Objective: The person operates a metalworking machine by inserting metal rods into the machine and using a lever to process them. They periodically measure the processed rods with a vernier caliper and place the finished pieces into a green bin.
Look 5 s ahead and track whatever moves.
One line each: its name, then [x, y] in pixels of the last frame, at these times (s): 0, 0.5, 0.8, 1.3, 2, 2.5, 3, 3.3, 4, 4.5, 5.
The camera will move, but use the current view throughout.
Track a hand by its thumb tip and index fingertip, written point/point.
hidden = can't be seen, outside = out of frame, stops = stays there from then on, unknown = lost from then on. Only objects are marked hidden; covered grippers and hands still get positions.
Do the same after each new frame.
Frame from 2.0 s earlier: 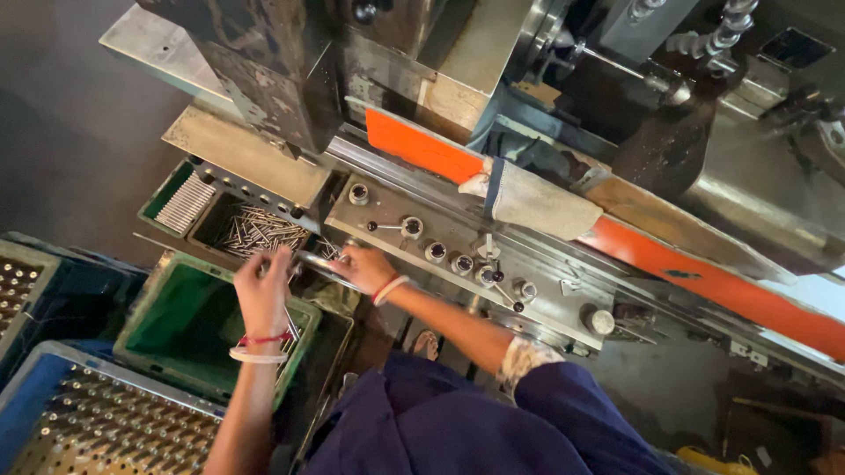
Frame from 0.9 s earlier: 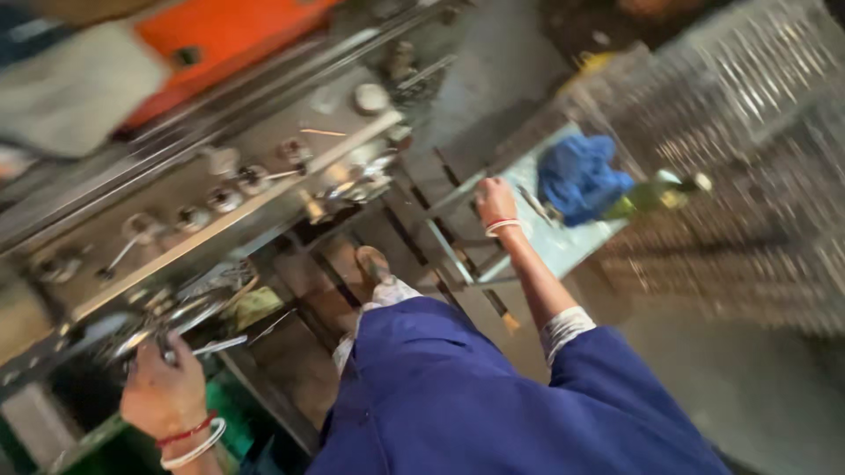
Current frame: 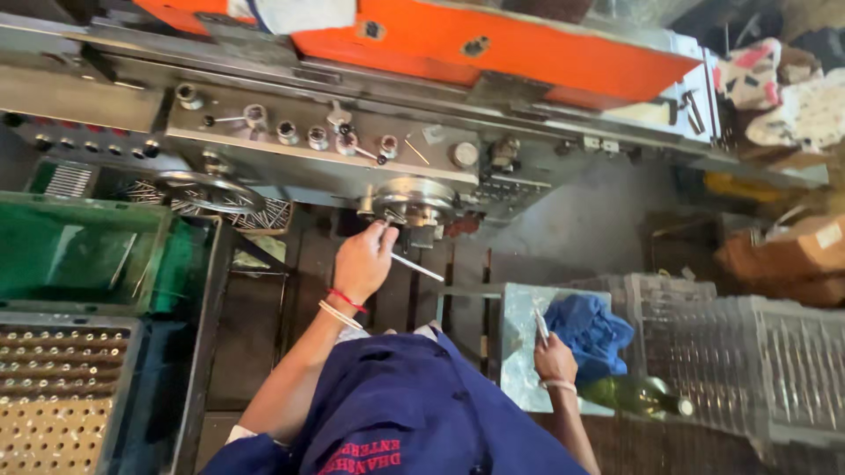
silver micrometer: [541, 327] [540, 275] [530, 259] [516, 261] [522, 265] [522, 268] [518, 271] [516, 272] [510, 278] [510, 273] [511, 271]
shiny steel rod: [411, 264] [446, 252] [455, 251] [456, 254] [466, 268] [465, 273] [462, 279] [459, 282] [475, 293] [485, 301] [486, 301]
metal ring clamp with pin: [385, 227] [425, 209] [431, 199] [434, 199] [448, 213] [448, 218] [443, 223] [439, 225] [455, 237] [467, 247] [468, 245]
left hand: [395, 228]/[389, 230] [439, 208]/[433, 208] [447, 200]/[442, 196] [449, 202]/[442, 195] [463, 220]/[453, 212] [461, 225]/[451, 216] [458, 230]/[448, 221] [455, 233]/[446, 221] [467, 242]/[460, 240] [478, 252]/[472, 243] [480, 249]/[472, 243]
right hand: [538, 334]/[542, 338] [553, 276]/[537, 271] [557, 258]/[547, 230] [554, 256]/[535, 232] [557, 256]/[536, 242] [557, 258]/[537, 248] [555, 267]/[531, 251] [550, 265]/[527, 248] [544, 268]/[528, 246] [542, 267]/[531, 239] [555, 267]/[528, 247]

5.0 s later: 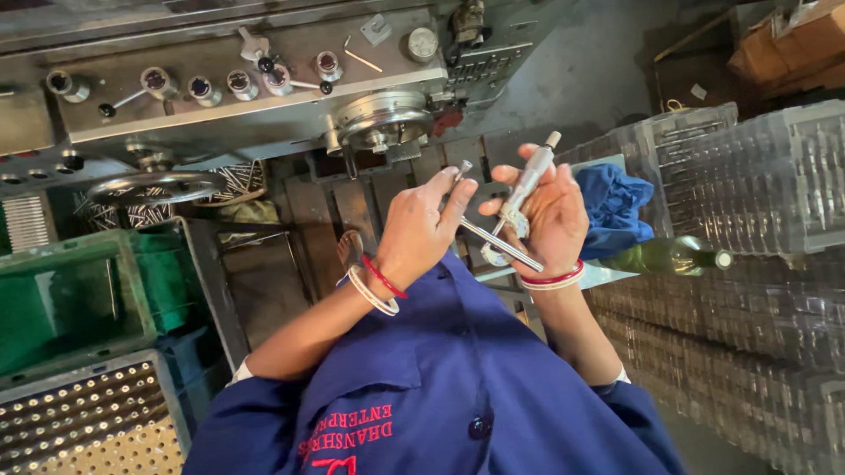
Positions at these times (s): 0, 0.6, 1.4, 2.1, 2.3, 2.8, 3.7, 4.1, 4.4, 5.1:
silver micrometer: [516, 199] [509, 202] [521, 205] [518, 215] [514, 216] [517, 220] [515, 213] [513, 220] stops
shiny steel rod: [495, 240] [491, 240] [510, 252] [507, 263] [503, 263] [506, 267] [517, 271] stops
metal ring clamp with pin: [457, 181] [451, 180] [472, 192] [464, 200] [463, 201] [462, 207] [481, 217] [476, 220] [477, 223] [472, 218]
left hand: [472, 185]/[462, 175] [468, 180]/[455, 171] [486, 197]/[474, 183] [480, 206]/[472, 198] [474, 204]/[466, 206] [473, 213]/[465, 200] [493, 222]/[480, 203] [492, 225]/[480, 206] [486, 229]/[478, 212] [479, 222]/[473, 210]
right hand: [566, 173]/[528, 158] [547, 172]/[523, 162] [560, 178]/[534, 154] [559, 188]/[532, 172] [553, 190]/[530, 177] [558, 190]/[531, 174] [551, 187]/[528, 165] [561, 194]/[526, 183] [554, 192]/[524, 186] [547, 193]/[521, 185]

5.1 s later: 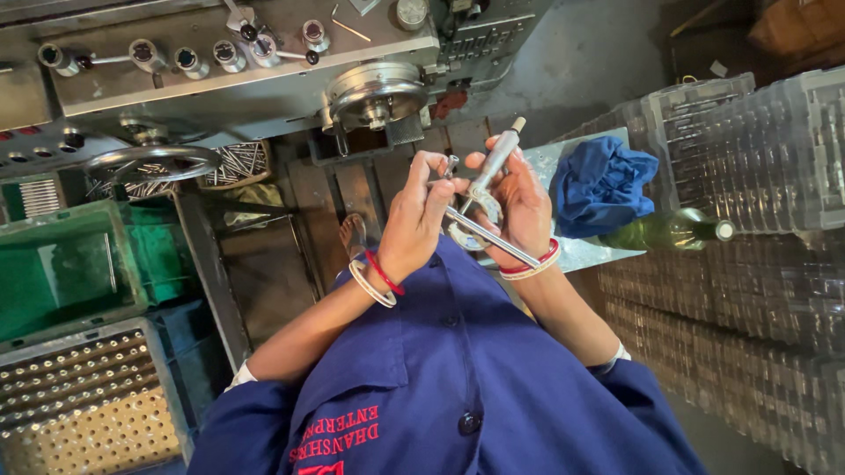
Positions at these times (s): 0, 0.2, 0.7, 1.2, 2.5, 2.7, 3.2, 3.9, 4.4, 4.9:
silver micrometer: [482, 185] [486, 185] [498, 192] hidden hidden hidden hidden hidden hidden hidden
shiny steel rod: [488, 235] [493, 235] [491, 229] [254, 235] outside outside [35, 243] hidden hidden hidden
metal ring clamp with pin: [442, 177] [447, 179] [443, 177] [182, 249] outside outside outside outside outside outside
small lever with black knob: [107, 59] [107, 59] [107, 59] [107, 59] [107, 59] [102, 59] [34, 44] [103, 69] [99, 62] [99, 62]
left hand: [448, 180]/[444, 170] [453, 181]/[449, 171] [454, 183]/[449, 172] [201, 238]/[186, 243] outside outside outside outside outside outside
right hand: [522, 151]/[495, 143] [524, 152]/[498, 144] [530, 168]/[507, 165] [524, 203]/[533, 193] [183, 53]/[181, 24] [131, 108]/[92, 41] [20, 188]/[37, 193] [112, 91]/[122, 95] [18, 130]/[58, 143] outside

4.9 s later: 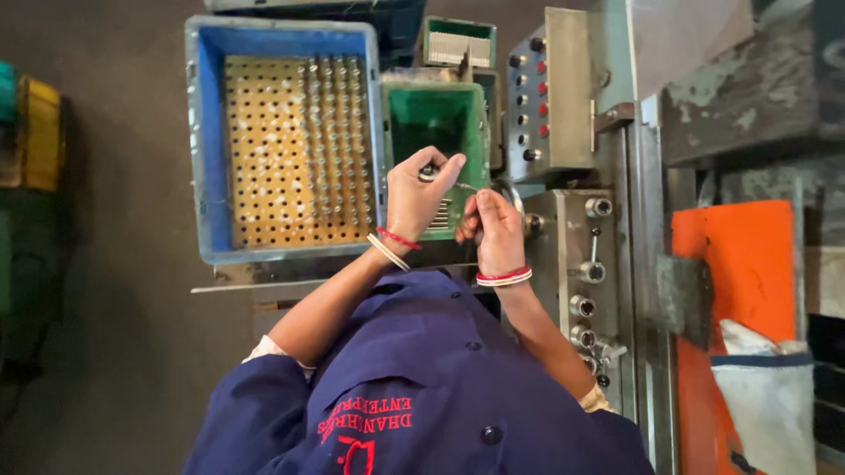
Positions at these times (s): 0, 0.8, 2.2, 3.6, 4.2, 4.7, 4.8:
metal ring clamp with pin: [429, 170] hidden hidden hidden [457, 158] [395, 154] [363, 161]
shiny steel rod: hidden hidden hidden [503, 216] [456, 195] [447, 194] hidden
left hand: [459, 158]/[447, 176] [409, 189]/[388, 194] [366, 220]/[358, 225] [471, 166]/[473, 184] [455, 146]/[468, 157] [425, 143]/[417, 147] [389, 150]/[387, 156]
right hand: [486, 192]/[470, 211] [415, 213]/[426, 214] [430, 182]/[427, 182] [530, 235]/[531, 241] [455, 214]/[467, 207] [448, 205]/[455, 207] [446, 205]/[451, 205]

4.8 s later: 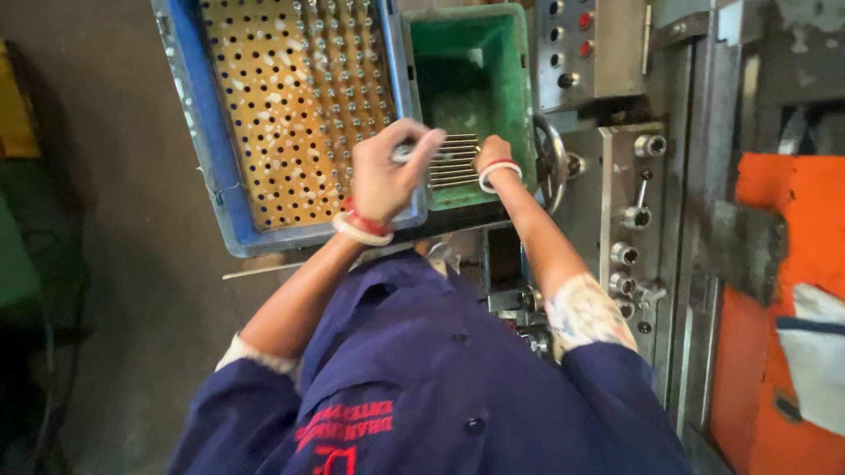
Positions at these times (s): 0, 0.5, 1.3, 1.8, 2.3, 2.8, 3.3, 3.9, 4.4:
metal ring clamp with pin: [404, 150] [315, 208] [395, 197] [445, 222] [439, 233] [436, 229] [436, 223] [409, 211] [347, 236]
shiny steel rod: hidden hidden [497, 170] [513, 241] [508, 247] [507, 247] [511, 242] [497, 206] hidden
left hand: [436, 136]/[431, 141] [338, 181]/[338, 194] [424, 187]/[419, 172] [480, 221]/[481, 200] [471, 228]/[469, 209] [466, 226]/[464, 213] [459, 217]/[464, 212] [436, 199]/[432, 195] [378, 212]/[370, 229]
right hand: [474, 155]/[480, 154] [465, 142]/[481, 147] [535, 187]/[529, 190] [551, 273]/[542, 263] [545, 283]/[544, 274] [545, 275]/[552, 263] [551, 267]/[558, 254] [543, 223]/[546, 211] [470, 154]/[472, 149]

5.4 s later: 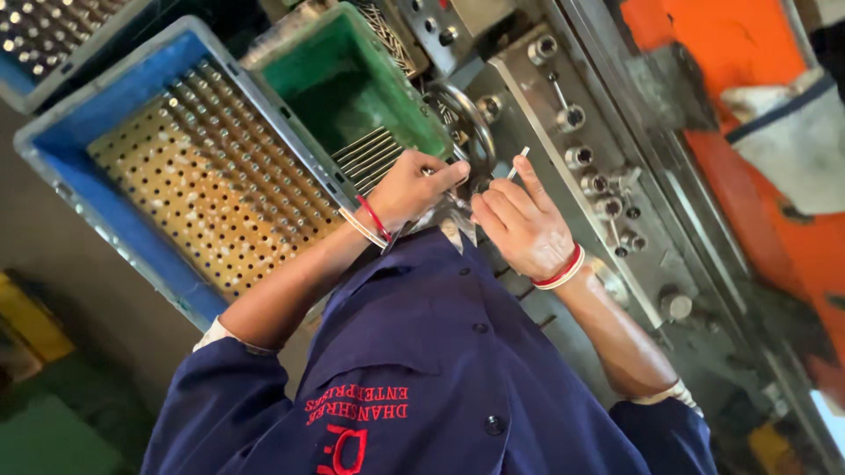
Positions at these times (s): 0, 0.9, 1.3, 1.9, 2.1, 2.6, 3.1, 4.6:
metal ring clamp with pin: [436, 175] [792, 101] hidden hidden hidden outside [844, 44] outside
shiny steel rod: [462, 206] [730, 167] [798, 125] [834, 134] outside outside outside outside
shiny steel rod with clamp: hidden outside outside outside outside outside outside [506, 54]
left hand: [464, 167]/[456, 193] [828, 78]/[830, 79] outside outside outside outside outside outside
right hand: [478, 216]/[478, 201] outside outside outside outside outside outside [504, 121]/[512, 103]

